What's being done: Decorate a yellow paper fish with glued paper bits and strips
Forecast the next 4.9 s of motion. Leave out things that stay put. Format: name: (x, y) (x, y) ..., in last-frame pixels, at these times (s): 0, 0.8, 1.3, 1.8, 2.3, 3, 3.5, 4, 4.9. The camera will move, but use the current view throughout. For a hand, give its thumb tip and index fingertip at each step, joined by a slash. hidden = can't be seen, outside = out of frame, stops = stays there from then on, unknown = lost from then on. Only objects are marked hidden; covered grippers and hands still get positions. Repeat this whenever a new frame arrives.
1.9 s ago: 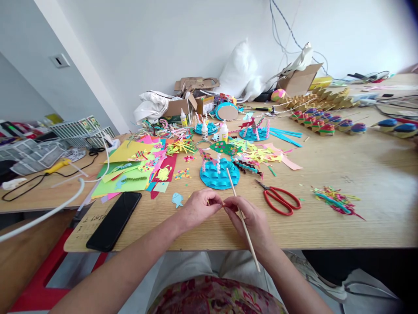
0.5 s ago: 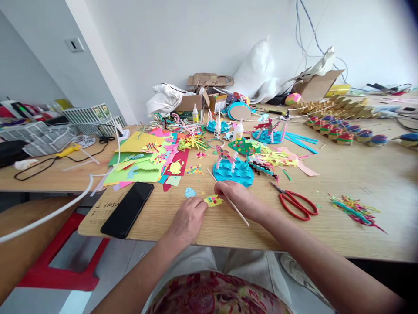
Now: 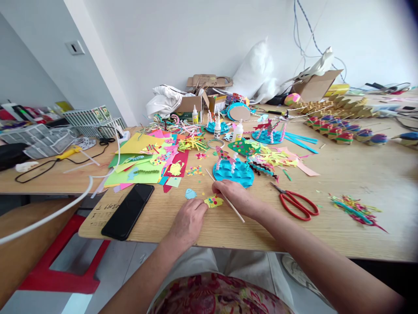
long wooden skewer: (225, 196) (223, 196) (257, 198) (264, 199) (254, 197) (256, 198) (258, 198) (259, 198) (256, 198)
right hand: (219, 193)/(214, 194) (219, 193)/(213, 194) (229, 188)/(220, 187) (236, 196)/(229, 198) stops

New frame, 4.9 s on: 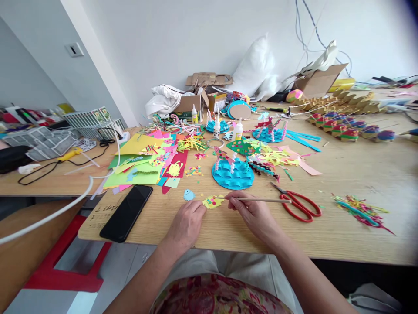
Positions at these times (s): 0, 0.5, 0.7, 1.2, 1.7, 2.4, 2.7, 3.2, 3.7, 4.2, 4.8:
long wooden skewer: (254, 200) (251, 200) (255, 199) (270, 206) (296, 226) (279, 236) (271, 229) (270, 229) (272, 231) (285, 238) (252, 217)
tiny green paper bit: hidden hidden hidden hidden hidden hidden hidden hidden hidden (206, 179) (226, 195)
left hand: (199, 212)/(207, 214) (199, 212)/(207, 213) (200, 212)/(207, 213) (200, 212)/(208, 213) (199, 211)/(207, 211) (191, 169)/(195, 169) (196, 169)/(199, 171) (196, 171)/(199, 173) (194, 168)/(196, 168) (206, 182)/(206, 180) (222, 199)/(225, 196)
right hand: (231, 197)/(225, 202) (231, 197)/(224, 202) (232, 197)/(225, 201) (239, 200)/(232, 200) (261, 205)/(254, 202) (260, 222)/(252, 217) (258, 224)/(251, 218) (257, 225)/(250, 219) (257, 223)/(250, 218) (257, 218)/(249, 216) (233, 200)/(227, 200)

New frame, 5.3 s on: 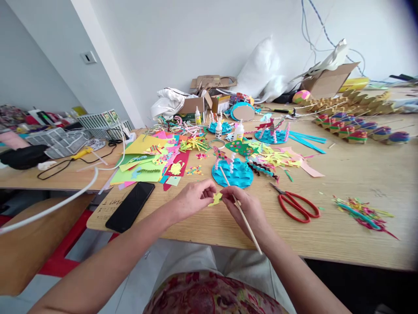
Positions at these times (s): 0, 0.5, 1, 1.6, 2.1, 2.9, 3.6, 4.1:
long wooden skewer: (241, 212) (230, 203) (227, 204) (226, 206) (229, 204) (232, 176) (230, 177) (233, 175)
left hand: (211, 199)/(214, 198) (197, 208)/(205, 209) stops
right hand: (225, 198)/(220, 196) (220, 195)/(214, 197) (218, 197)/(213, 199) (218, 198)/(213, 200) (220, 194)/(213, 194) (221, 185)/(221, 194) stops

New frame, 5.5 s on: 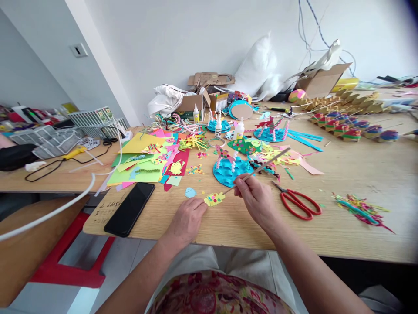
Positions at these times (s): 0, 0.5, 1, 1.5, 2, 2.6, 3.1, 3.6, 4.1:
long wooden skewer: (256, 171) (296, 213) (300, 224) (289, 226) (277, 224) (276, 225) (277, 226) (278, 226) (281, 230)
left hand: (200, 211)/(209, 209) (199, 205)/(208, 203) (195, 177)/(200, 180) (193, 161)/(199, 162) (198, 165)/(200, 166) (197, 166)/(199, 167) (197, 167)/(199, 167) (194, 164)/(196, 164) (196, 167)/(199, 165)
right hand: (237, 181)/(235, 190) (256, 202)/(250, 198) (258, 210)/(251, 207) (258, 212)/(250, 210) (255, 214)/(248, 213) stops

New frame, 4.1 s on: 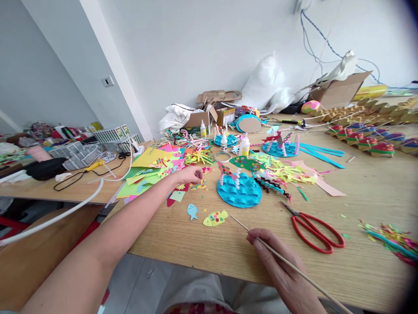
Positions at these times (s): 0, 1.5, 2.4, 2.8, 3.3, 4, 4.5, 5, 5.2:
long wooden skewer: (287, 263) (299, 273) (299, 273) (300, 274) (297, 271) stops
left hand: (199, 183)/(203, 181) (202, 189)/(206, 191) (205, 188)/(206, 192) (203, 189)/(204, 192) (204, 189)/(206, 192) stops

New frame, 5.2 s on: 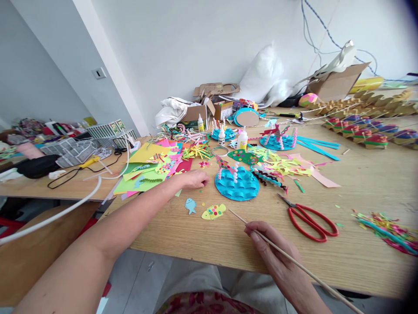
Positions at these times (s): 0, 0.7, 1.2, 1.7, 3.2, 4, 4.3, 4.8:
long wooden skewer: (293, 260) (287, 260) (256, 233) (242, 225) (237, 219) (231, 214) stops
tiny orange paper bit: hidden (213, 186) (220, 201) (219, 203) (218, 201) (217, 205) stops
left hand: (201, 186)/(204, 189) (210, 189)/(212, 188) (221, 205)/(219, 200) (220, 208)/(220, 204) (206, 209)/(210, 210) (201, 222)/(209, 222) stops
right hand: (252, 234)/(246, 232) (257, 232)/(246, 229) (232, 208)/(228, 207) (225, 206)/(221, 207) (223, 204)/(218, 203) stops

